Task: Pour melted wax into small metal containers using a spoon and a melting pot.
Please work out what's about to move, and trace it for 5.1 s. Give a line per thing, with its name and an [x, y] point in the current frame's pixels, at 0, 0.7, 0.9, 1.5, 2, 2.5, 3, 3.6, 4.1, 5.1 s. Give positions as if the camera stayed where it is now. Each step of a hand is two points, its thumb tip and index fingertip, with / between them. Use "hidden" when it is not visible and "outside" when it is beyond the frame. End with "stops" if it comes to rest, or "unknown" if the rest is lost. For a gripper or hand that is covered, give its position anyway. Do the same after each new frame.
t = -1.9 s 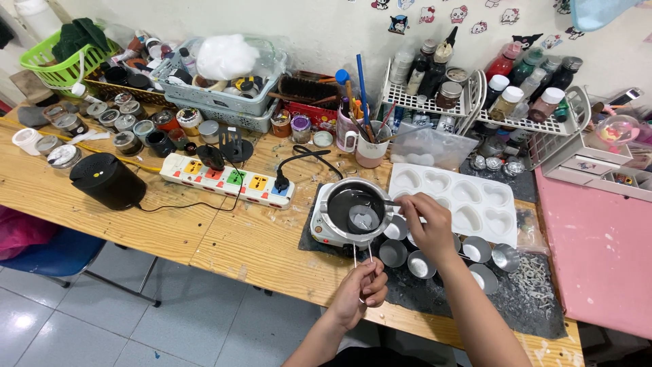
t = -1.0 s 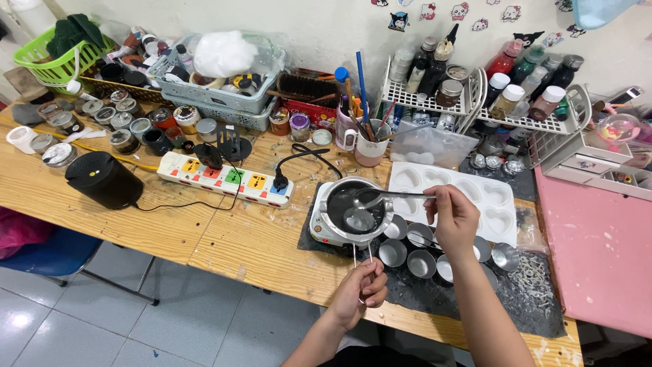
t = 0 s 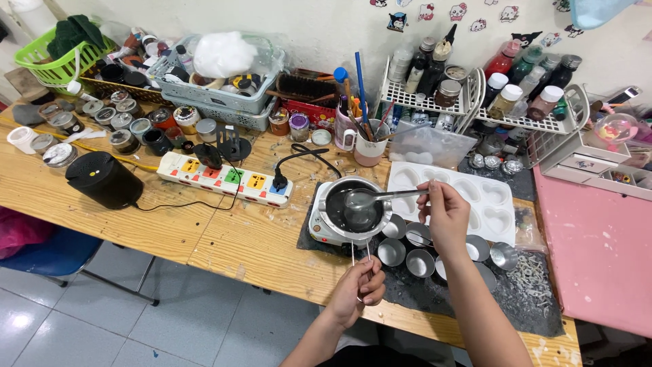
metal spoon: [383, 197] [374, 213] [373, 210] [383, 224] [377, 219] [385, 207] [382, 211] [378, 212] [390, 203] [379, 214]
right hand: [434, 183]/[419, 188] [390, 226]/[387, 221] [388, 225]/[386, 220] [408, 224]/[405, 224] [402, 215]/[393, 216] [431, 205]/[418, 206] [396, 212]/[392, 209] [421, 200]/[408, 203] [426, 213]/[418, 211] [400, 218]/[400, 216]

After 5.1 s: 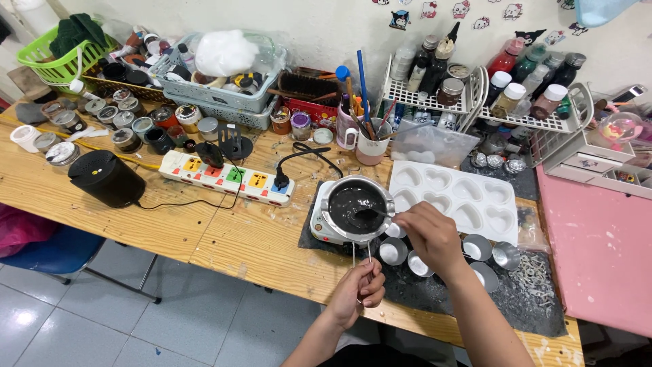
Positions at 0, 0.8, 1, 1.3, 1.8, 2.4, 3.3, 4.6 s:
metal spoon: [380, 213] [367, 228] [368, 235] [376, 217] [370, 212] [362, 212] [375, 207] [387, 207]
right hand: [401, 218]/[401, 216] [377, 234]/[377, 227] [383, 241]/[383, 233] [392, 235]/[393, 228] [382, 231]/[381, 223] [371, 228]/[371, 219] [387, 208]/[383, 203] [411, 218]/[404, 213]

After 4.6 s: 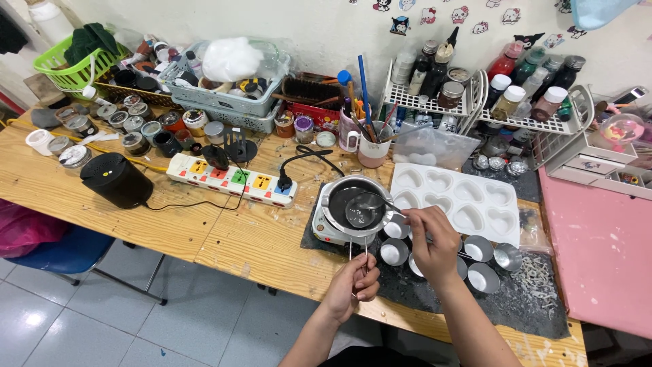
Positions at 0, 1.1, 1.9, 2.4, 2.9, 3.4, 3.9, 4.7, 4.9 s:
metal spoon: [388, 205] [374, 217] [379, 212] [388, 203] [386, 196] [391, 198] [386, 209] stops
metal tweezers: [461, 255] [461, 255] [461, 255] [461, 255] [461, 255] [461, 255] [461, 255] [454, 204] [421, 204]
right hand: [411, 215]/[405, 210] [385, 233]/[384, 226] [420, 199]/[407, 203] [405, 201]/[398, 199] [427, 197]/[414, 196] [415, 211]/[409, 208] [432, 213]/[433, 201] [458, 220]/[459, 213] [419, 204]/[422, 196]

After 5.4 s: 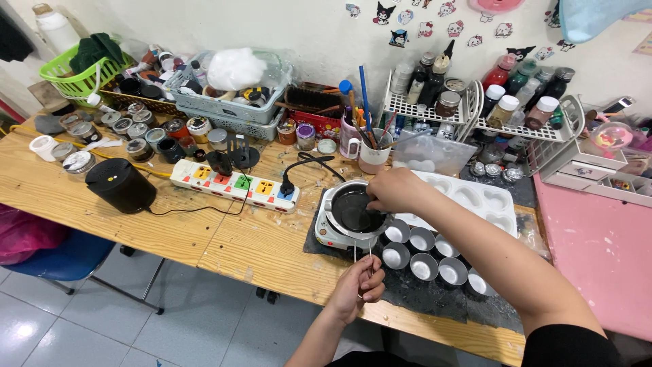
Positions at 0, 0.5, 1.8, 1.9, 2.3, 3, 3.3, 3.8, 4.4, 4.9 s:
metal tweezers: [371, 200] [366, 203] [380, 215] [380, 212] [370, 222] [378, 207] [372, 216] [370, 215] [368, 220] [377, 210]
right hand: [373, 208]/[382, 200] [375, 204]/[383, 201] [392, 222]/[394, 217] [385, 220]/[395, 215] [373, 225]/[385, 221] [379, 213]/[387, 213] [372, 222]/[383, 218] [371, 218]/[382, 217] [372, 224]/[383, 222] [377, 216]/[387, 215]

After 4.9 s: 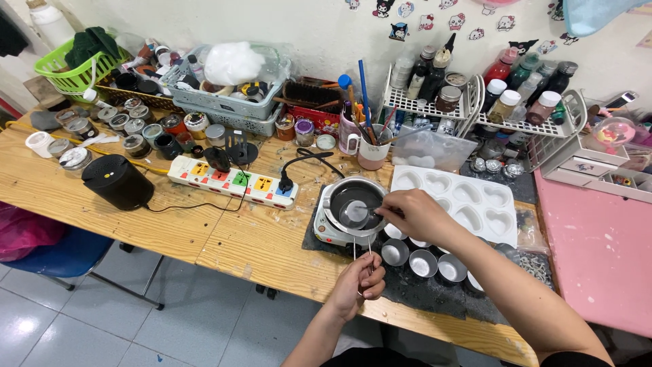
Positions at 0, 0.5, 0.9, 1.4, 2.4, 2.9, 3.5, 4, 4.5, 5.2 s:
metal spoon: hidden hidden [384, 209] [384, 209] [386, 205] [394, 193] [375, 205] [378, 209] [380, 204] [379, 212]
metal tweezers: [378, 209] [388, 196] [397, 205] [458, 212] [459, 224] stops
small round metal tin: [354, 215] [359, 216] [359, 216] [359, 216] [359, 216] [366, 210] [357, 195] [354, 213] [352, 209] [350, 207]
right hand: [378, 214]/[389, 213] [387, 199]/[399, 200] [396, 213]/[405, 207] [453, 228]/[453, 217] [398, 201]/[391, 195] [419, 208]/[418, 205] [390, 225]/[387, 217] [407, 196]/[398, 203] [419, 188]/[405, 196] [419, 197]/[406, 203]

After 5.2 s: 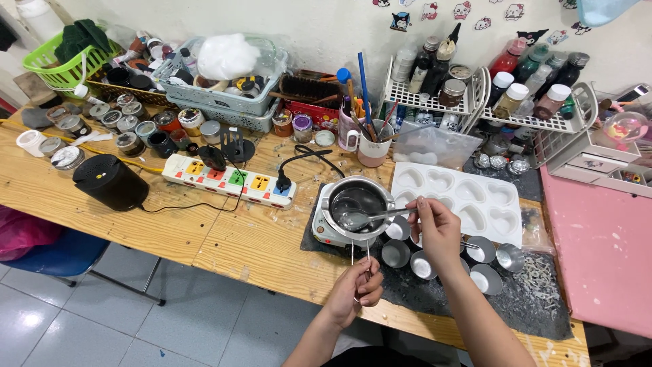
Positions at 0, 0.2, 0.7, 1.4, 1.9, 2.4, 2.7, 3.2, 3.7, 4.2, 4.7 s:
metal spoon: [379, 216] [377, 216] [375, 223] [377, 220] [400, 202] [391, 213] stops
metal tweezers: [466, 244] [466, 244] [466, 244] [466, 244] [466, 244] [466, 244] [466, 244] [460, 232] [370, 255] [354, 245] [353, 245]
right hand: [421, 201]/[408, 207] [421, 211]/[408, 214] [410, 229]/[402, 229] [425, 206]/[410, 213] [449, 205]/[435, 205] [417, 220]/[415, 204] [458, 237]/[460, 223] [460, 241]/[465, 233] [384, 249]/[389, 239] [364, 243]/[372, 238] [361, 240]/[369, 236]

